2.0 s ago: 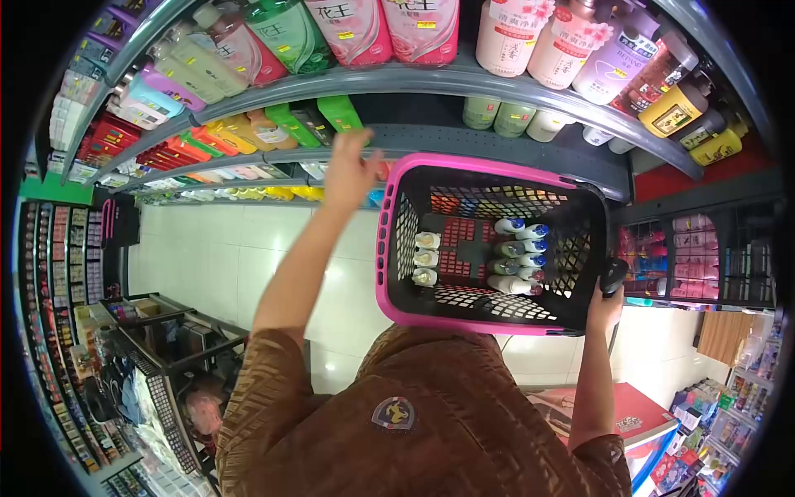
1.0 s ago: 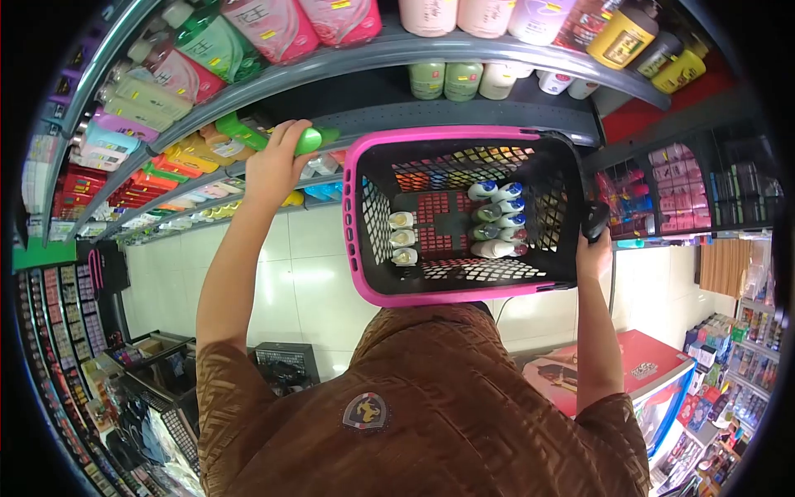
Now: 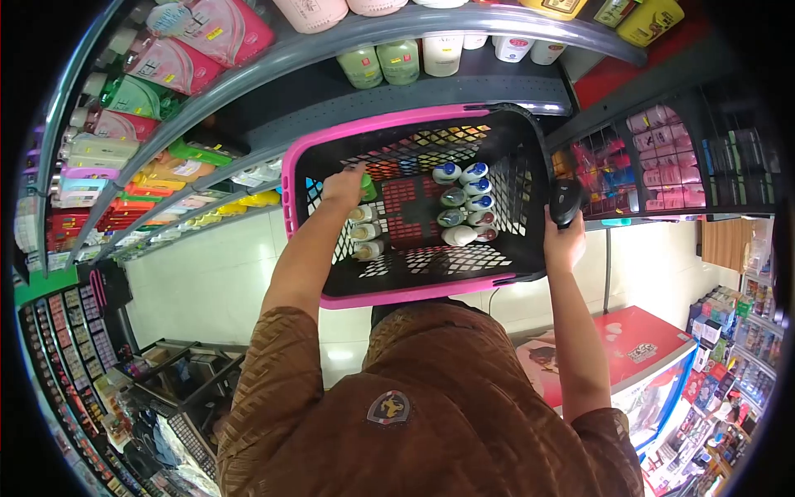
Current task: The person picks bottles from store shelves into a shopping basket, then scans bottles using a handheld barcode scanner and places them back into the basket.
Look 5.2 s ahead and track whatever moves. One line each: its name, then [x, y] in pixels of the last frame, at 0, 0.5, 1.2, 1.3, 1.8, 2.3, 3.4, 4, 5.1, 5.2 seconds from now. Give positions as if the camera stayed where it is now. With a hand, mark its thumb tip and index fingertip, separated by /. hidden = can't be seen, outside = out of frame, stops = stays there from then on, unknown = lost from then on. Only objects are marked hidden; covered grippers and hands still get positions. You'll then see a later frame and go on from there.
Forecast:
black shampoo bottle: [219, 138] [219, 138] [219, 138] [219, 138] [219, 138] [215, 148] [373, 181] [360, 186] [347, 184] [347, 184]
black handheld barcode scanner: [565, 201] [564, 201] [568, 203] [570, 208] [557, 246] [557, 245] [558, 237] [560, 237] [552, 233] [553, 234]
left hand: [363, 192]/[360, 168] [354, 202]/[357, 188] [322, 200]/[320, 185] [275, 192]/[269, 178] [200, 149]/[189, 126] [207, 155]/[202, 132] [371, 185]/[372, 164] [359, 187]/[355, 171] [189, 153]/[176, 135] [190, 158]/[176, 140]
right hand: [548, 207]/[565, 211] [545, 206]/[563, 207] [547, 207]/[568, 205] [549, 212]/[569, 212] [540, 260]/[560, 251] [541, 261]/[559, 252] [548, 252]/[561, 249] stops

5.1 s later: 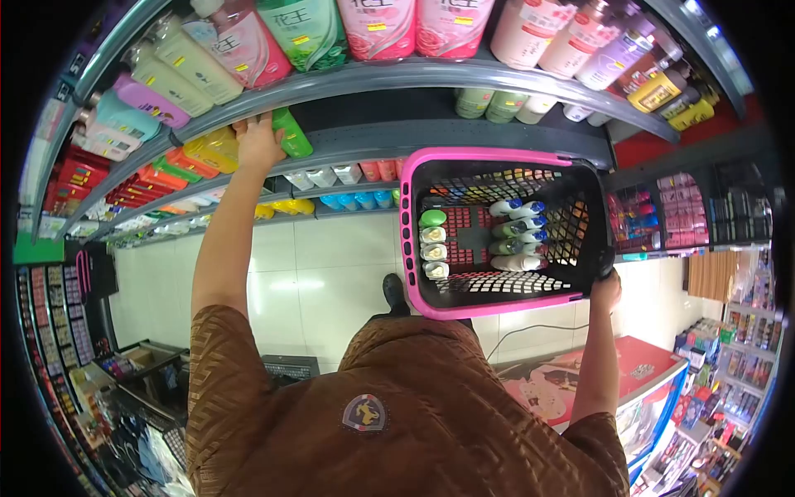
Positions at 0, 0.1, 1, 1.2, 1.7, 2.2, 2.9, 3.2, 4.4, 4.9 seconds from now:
green shampoo bottle: [291, 132] [294, 134] [486, 203] [471, 201] [458, 203] stops
peach pump bottle: [256, 140] [256, 140] [256, 140] [256, 140] [256, 140] [256, 140] [256, 140] [256, 140] [262, 143] [263, 185]
black handheld barcode scanner: [604, 262] [604, 263] [605, 266] [604, 266] [607, 266] [607, 265] [607, 263] [602, 270] [377, 253] [372, 224]
left hand: [280, 129]/[271, 103] [286, 133]/[275, 107] [485, 211]/[485, 189] [472, 211]/[470, 191] [452, 206]/[451, 191] [454, 209]/[454, 193] [439, 230]/[442, 222] [409, 249]/[405, 231] [244, 126]/[245, 115] [255, 175]/[249, 150]
right hand: [601, 276]/[609, 269] [601, 277]/[608, 271] [603, 281]/[611, 267] [602, 284]/[611, 268] [601, 279]/[609, 269] [600, 277]/[608, 270] [600, 276]/[609, 270] [594, 281]/[608, 270] [368, 274]/[376, 258] [358, 248]/[363, 243]

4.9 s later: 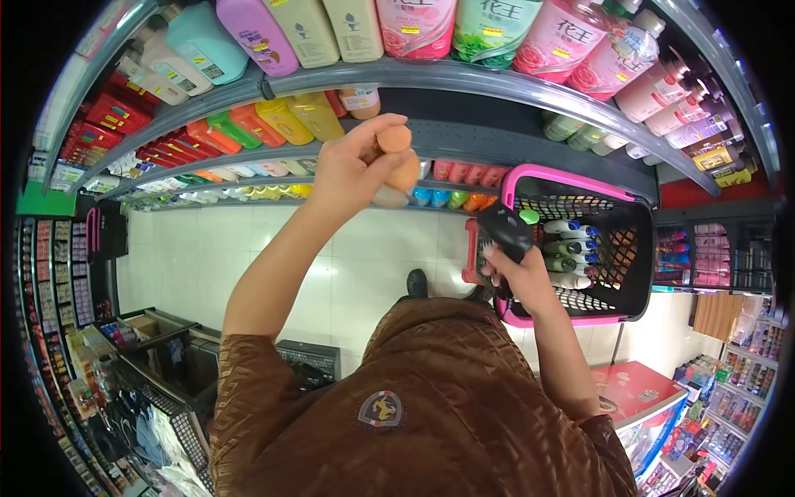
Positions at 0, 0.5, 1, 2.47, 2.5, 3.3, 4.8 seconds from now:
peach pump bottle: [396, 168] [562, 233] [617, 266] [543, 284] [543, 284] [530, 280] [530, 280]
black handheld barcode scanner: [503, 232] [586, 265] [632, 286] [632, 293] [632, 293] [625, 270] [433, 222]
left hand: [400, 154]/[396, 124] [608, 178]/[587, 152] [642, 203]/[628, 189] [542, 275]/[536, 270] [542, 274]/[536, 269] [562, 282]/[558, 265] [380, 260]/[383, 238]
right hand: [489, 253]/[488, 249] [586, 258]/[562, 252] [634, 277]/[610, 281] [628, 297]/[619, 298] [627, 298]/[618, 298] [622, 278]/[616, 275] [421, 237]/[425, 235]

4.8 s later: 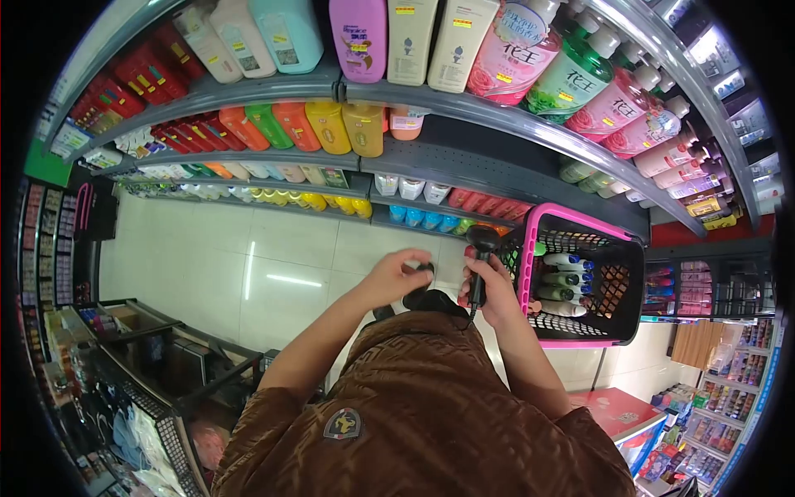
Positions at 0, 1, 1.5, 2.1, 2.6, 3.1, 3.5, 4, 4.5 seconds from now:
peach pump bottle: [406, 122] [406, 122] hidden hidden [454, 163] [449, 235] [499, 285] [609, 299] [563, 281]
black handheld barcode scanner: [482, 248] [498, 181] [498, 197] [514, 191] [513, 202] [499, 276] [534, 327] [613, 338] [623, 323]
left hand: [427, 279]/[428, 258] [378, 133]/[367, 115] [425, 111]/[413, 100] [436, 139]/[431, 133] [455, 166]/[450, 143] [412, 179]/[416, 181] [491, 215]/[486, 222] [645, 287]/[638, 278] [575, 285]/[572, 276]
right hand: [472, 260]/[472, 259] [486, 188]/[485, 189] [484, 205]/[484, 206] [502, 200]/[501, 200] [503, 204]/[499, 207] [506, 247]/[470, 252] [553, 304]/[511, 297] [626, 321]/[607, 313] [622, 323]/[611, 323]

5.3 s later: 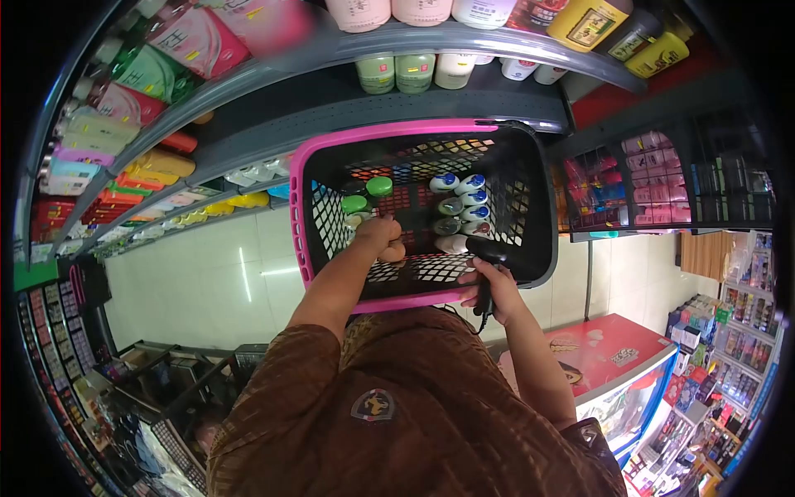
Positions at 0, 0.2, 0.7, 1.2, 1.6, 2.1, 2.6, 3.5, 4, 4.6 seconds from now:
gold pump bottle: [166, 163] [166, 163] [166, 163] [166, 163] [166, 163] [166, 163] [159, 169] [134, 209] [134, 268] [175, 339]
black handheld barcode scanner: [486, 257] [485, 257] [423, 274] [252, 306] [206, 291] [200, 233] [189, 238] [214, 227] [169, 239] [221, 312]
left hand: [392, 231]/[386, 226] [389, 232]/[386, 223] [345, 263]/[338, 269] [232, 319]/[227, 325] [193, 302]/[195, 299] [149, 217]/[147, 207] [148, 154]/[148, 151] [134, 216]/[126, 205] [95, 284]/[104, 260] [132, 355]/[124, 328]
right hand: [479, 259]/[471, 264] [478, 259]/[470, 263] [405, 287]/[408, 287] [247, 323]/[259, 322] [202, 308]/[213, 303] [194, 253]/[205, 252] [181, 250]/[191, 249] [204, 238]/[217, 239] [161, 262]/[170, 234] [219, 320]/[222, 318]

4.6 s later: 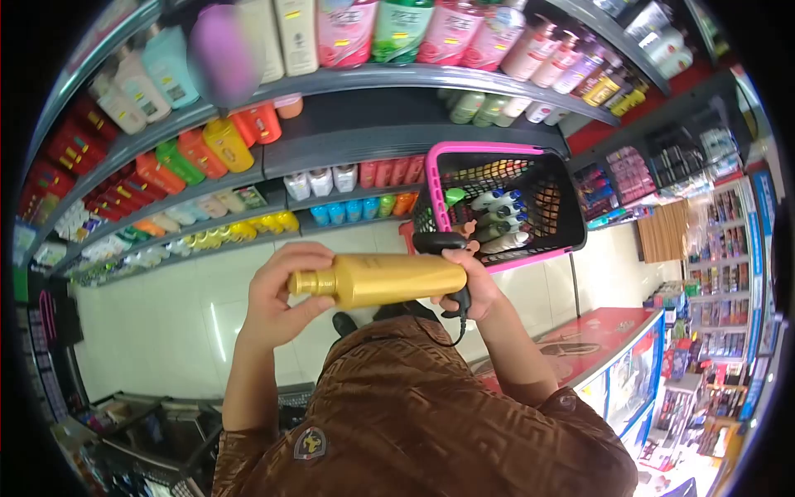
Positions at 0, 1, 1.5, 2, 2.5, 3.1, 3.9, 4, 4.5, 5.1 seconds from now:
gold pump bottle: [385, 280] [503, 198] [467, 212] stops
yellow pump bottle: [229, 144] [229, 144] [229, 144] [229, 144] [229, 144] [232, 148] [251, 175] [271, 196] [341, 210] [453, 197]
black handheld barcode scanner: [442, 246] [567, 229] [572, 228] [546, 216] [446, 199] [330, 194] [348, 183] [342, 180] [396, 182] [514, 209]
left hand: [325, 300]/[319, 253] [507, 199]/[498, 188] [467, 215]/[463, 208] [478, 200]/[478, 191] [336, 208]/[332, 200] [218, 134]/[207, 134] [229, 177]/[220, 163] [215, 189]/[210, 171] [240, 197]/[252, 141] [449, 139]/[434, 144]
right hand: [449, 249]/[423, 263] [567, 227]/[554, 233] [571, 229]/[561, 235] [547, 217]/[534, 224] [445, 207]/[440, 214] [326, 213]/[321, 211] [340, 191]/[340, 198] [336, 178]/[328, 194] [402, 186]/[377, 197] [520, 201]/[494, 209]

